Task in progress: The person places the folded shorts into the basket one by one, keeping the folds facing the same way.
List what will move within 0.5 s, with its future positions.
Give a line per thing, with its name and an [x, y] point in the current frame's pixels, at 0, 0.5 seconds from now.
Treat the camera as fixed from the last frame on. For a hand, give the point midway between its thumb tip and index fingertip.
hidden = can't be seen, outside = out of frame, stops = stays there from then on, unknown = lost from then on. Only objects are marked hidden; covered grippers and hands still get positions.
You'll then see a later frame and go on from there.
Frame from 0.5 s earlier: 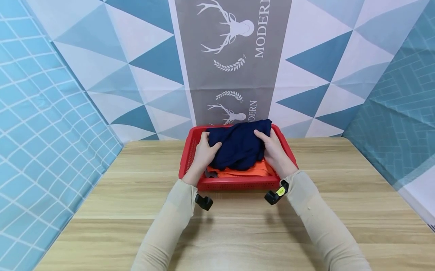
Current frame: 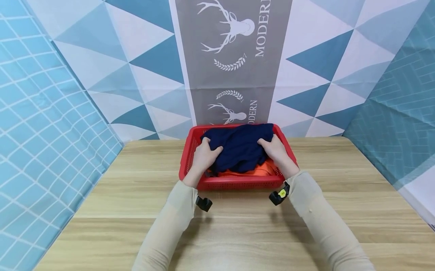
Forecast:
left hand: [212, 144] [221, 143]

